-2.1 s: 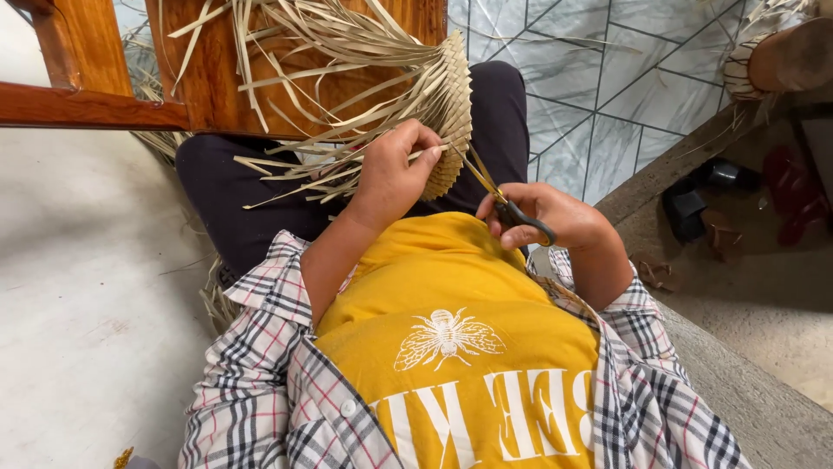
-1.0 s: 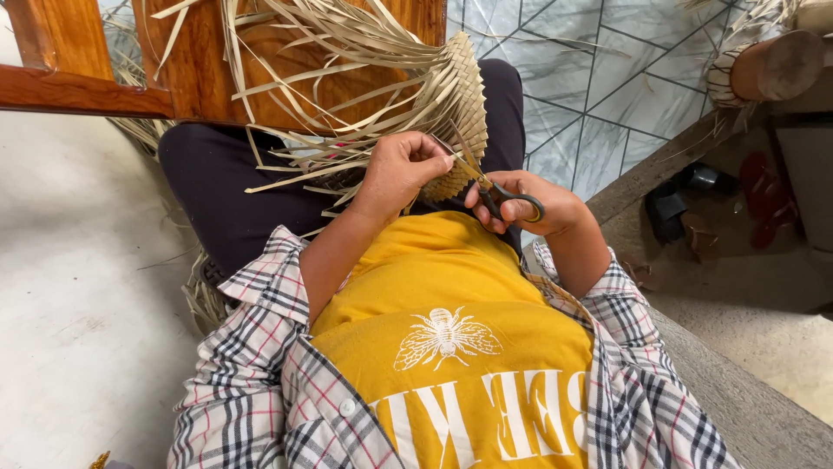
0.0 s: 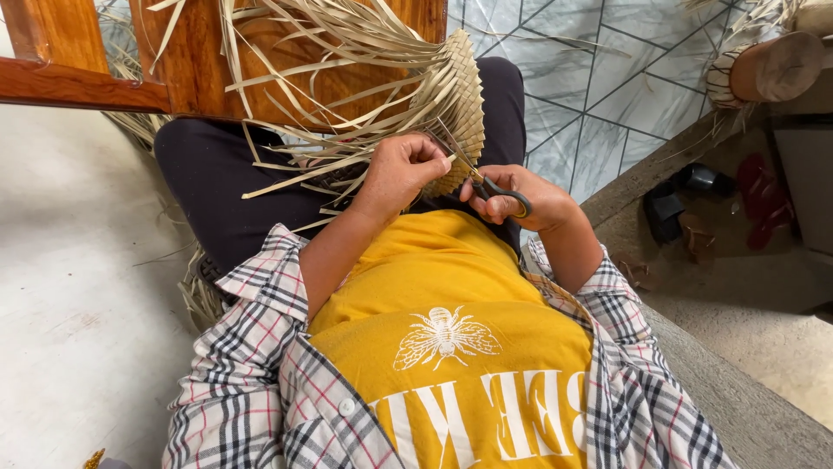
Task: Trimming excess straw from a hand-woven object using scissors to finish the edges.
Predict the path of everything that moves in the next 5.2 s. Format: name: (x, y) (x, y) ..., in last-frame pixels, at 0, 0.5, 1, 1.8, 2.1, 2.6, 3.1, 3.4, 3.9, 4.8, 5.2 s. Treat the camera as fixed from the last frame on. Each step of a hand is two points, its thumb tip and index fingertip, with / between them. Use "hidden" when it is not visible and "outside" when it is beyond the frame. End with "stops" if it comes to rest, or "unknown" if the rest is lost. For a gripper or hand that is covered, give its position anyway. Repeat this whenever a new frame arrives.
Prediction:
black and yellow scissors: (479, 181) (495, 199) (499, 123) (493, 126) (486, 128) (481, 130) (518, 189) (511, 208) (488, 193) (479, 187) (490, 195)
bunch of straw trimmings: hidden (347, 166) (339, 175) (331, 179) (332, 175) (332, 174) (338, 173) stops
right hand: (488, 208)/(471, 196) (501, 240)/(490, 216) (468, 156)/(485, 125) (461, 166)/(471, 138) (459, 171)/(468, 143) (456, 170)/(466, 148) (500, 238)/(500, 204) (514, 252)/(502, 230) (491, 232)/(480, 215) (483, 219)/(470, 204) (495, 237)/(486, 214)

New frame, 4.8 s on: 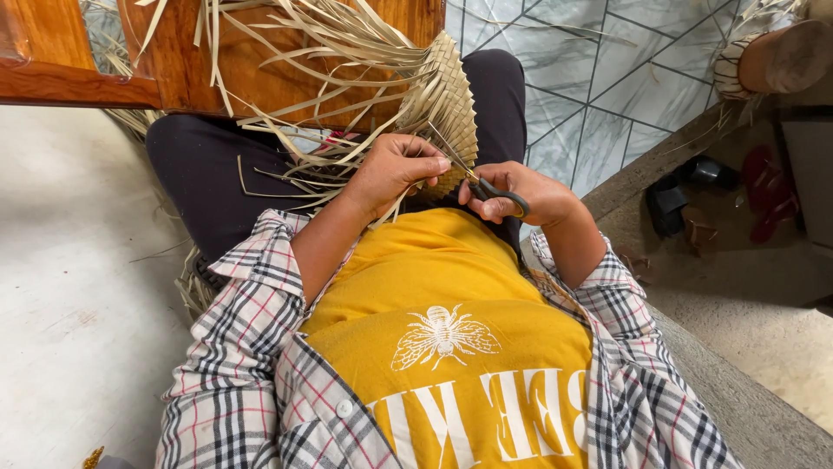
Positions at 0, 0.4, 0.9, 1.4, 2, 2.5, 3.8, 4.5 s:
woven straw basket with loose strands: (441, 112) (446, 112) (447, 109) (452, 114) (460, 122) (462, 122) (461, 119) (457, 110)
black and yellow scissors: (476, 182) (487, 191) (495, 118) (509, 108) (506, 128) (506, 129) (506, 123) (496, 123)
left hand: (446, 166)/(444, 160) (447, 168)/(446, 164) (440, 147)/(445, 156) (368, 112)/(367, 103) (440, 158)/(446, 141) (431, 150)/(439, 154) (422, 153)/(430, 154) (444, 169)/(435, 158)
right hand: (480, 215)/(468, 200) (492, 234)/(484, 210) (461, 152)/(481, 119) (470, 139)/(490, 109) (457, 162)/(484, 119) (459, 162)/(483, 113) (465, 153)/(482, 122) (459, 158)/(473, 129)

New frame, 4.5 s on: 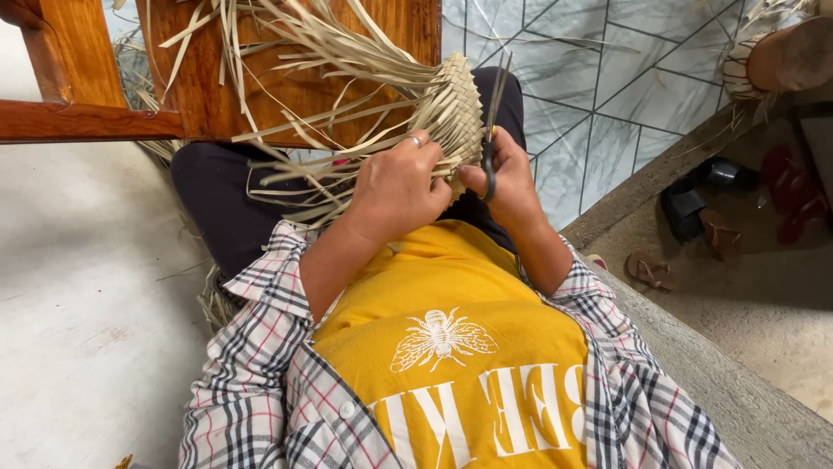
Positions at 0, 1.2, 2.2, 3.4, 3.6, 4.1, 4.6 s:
black and yellow scissors: (489, 135) (509, 220) (493, 209) (487, 203) (488, 205) (559, 196) (499, 140)
bunch of straw trimmings: (328, 185) (346, 186) (343, 188) (342, 187) (342, 187) (341, 187) (329, 183)
left hand: (441, 182)/(432, 171) (450, 170)/(448, 173) (456, 190)/(455, 187) (450, 189)/(450, 186) (450, 190)/(451, 188) (446, 186)/(448, 188) (428, 174)/(421, 174)
right hand: (455, 171)/(467, 142) (520, 264)/(502, 245) (506, 240)/(485, 228) (497, 231)/(484, 225) (496, 235)/(484, 227) (544, 246)/(541, 218) (464, 176)/(483, 142)

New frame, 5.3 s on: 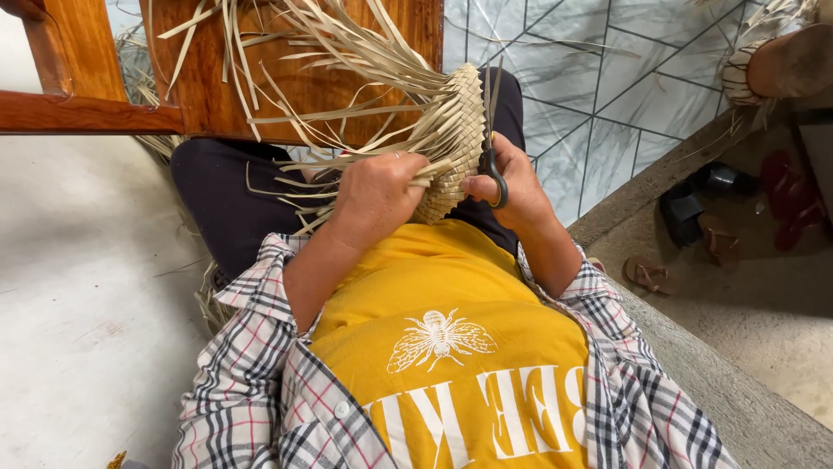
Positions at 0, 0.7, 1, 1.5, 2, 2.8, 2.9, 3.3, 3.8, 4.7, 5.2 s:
woven straw basket with loose strands: (450, 138) (448, 136) (446, 136) (439, 134) (437, 137) (440, 139) (441, 140) (442, 140) (441, 140) (436, 138) (489, 165)
black and yellow scissors: (488, 146) (492, 140) (486, 144) (469, 155) (504, 216) (479, 206) (483, 209) (475, 206) (471, 202) (519, 224) (557, 176)
bunch of straw trimmings: (320, 190) (322, 189) (327, 191) (327, 193) (328, 196) (336, 201) (337, 201) (337, 201) (337, 201) (320, 196) (267, 92)
left hand: (420, 180)/(421, 170) (422, 184)/(429, 168) (428, 176)/(432, 166) (439, 179)/(425, 179) (431, 159)/(431, 171) (440, 184)/(442, 183) (440, 189)/(441, 186) (442, 191)/(441, 188) (442, 192)/(441, 188) (438, 193)/(437, 189) (311, 78)/(324, 72)
right hand: (455, 184)/(466, 149) (455, 176)/(470, 138) (456, 180)/(464, 145) (447, 191)/(455, 168) (503, 262)/(493, 233) (485, 243)/(474, 229) (489, 246)/(478, 230) (481, 243)/(470, 224) (477, 235)/(467, 221) (518, 262)/(518, 240) (512, 201)/(521, 161)

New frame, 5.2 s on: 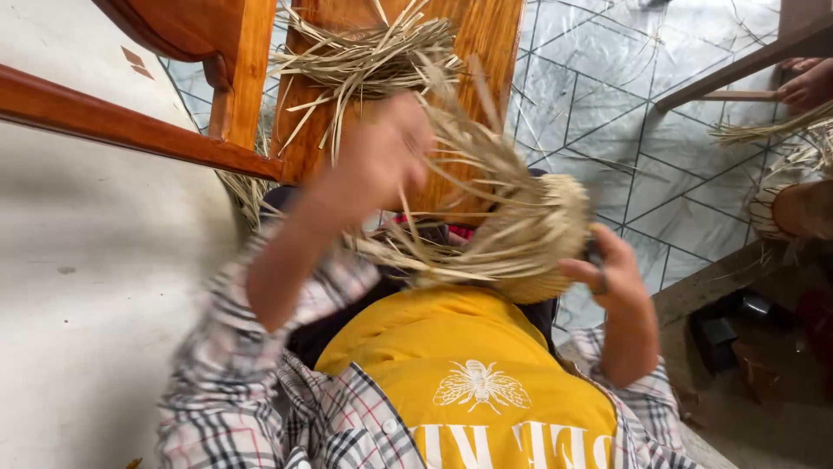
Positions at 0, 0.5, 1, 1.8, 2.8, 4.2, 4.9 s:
woven straw basket with loose strands: (534, 237) (639, 289) (663, 266) (622, 211) (770, 244) (515, 226) (512, 220)
black and yellow scissors: (595, 254) (708, 311) (745, 272) (700, 237) outside (550, 249) (546, 252)
bunch of straw trimmings: (358, 158) (331, 53) (350, 76) hidden hidden hidden hidden
left hand: (415, 154)/(428, 151) (449, 4)/(440, 6) (430, 91)/(426, 59) (327, 218)/(345, 207) (382, 133)/(374, 132) (480, 274)/(482, 261) (500, 265)/(500, 265)
right hand: (553, 271)/(562, 238) (677, 336)/(680, 291) (674, 350)/(694, 284) (642, 253)/(697, 217) (751, 261)/(815, 294) (512, 269)/(527, 248) (510, 270)/(530, 252)

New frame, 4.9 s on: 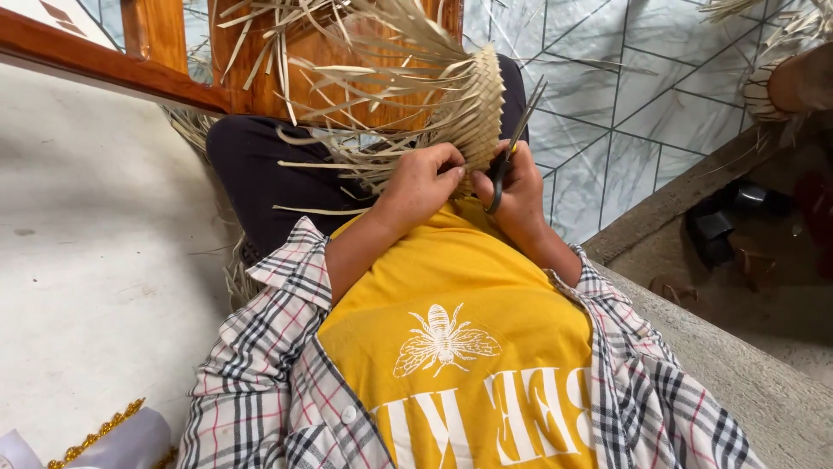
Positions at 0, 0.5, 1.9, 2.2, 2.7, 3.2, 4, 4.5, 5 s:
black and yellow scissors: (510, 150) (522, 144) (498, 193) (488, 188) (487, 186) (484, 183) (509, 201) (510, 122) (501, 120)
left hand: (458, 169)/(459, 170) (461, 167)/(460, 169) (452, 162)/(443, 166) (455, 168)/(450, 171) (452, 166)/(449, 170) (451, 169)/(449, 171) (451, 170)/(448, 173) (439, 145)/(438, 147) (442, 165)/(445, 153)
right hand: (472, 175)/(494, 152) (486, 174)/(508, 147) (500, 238)/(488, 208) (487, 228)/(477, 199) (484, 225)/(479, 201) (479, 221)/(479, 201) (508, 248)/(508, 222) (468, 154)/(492, 129) (463, 152)/(477, 125)

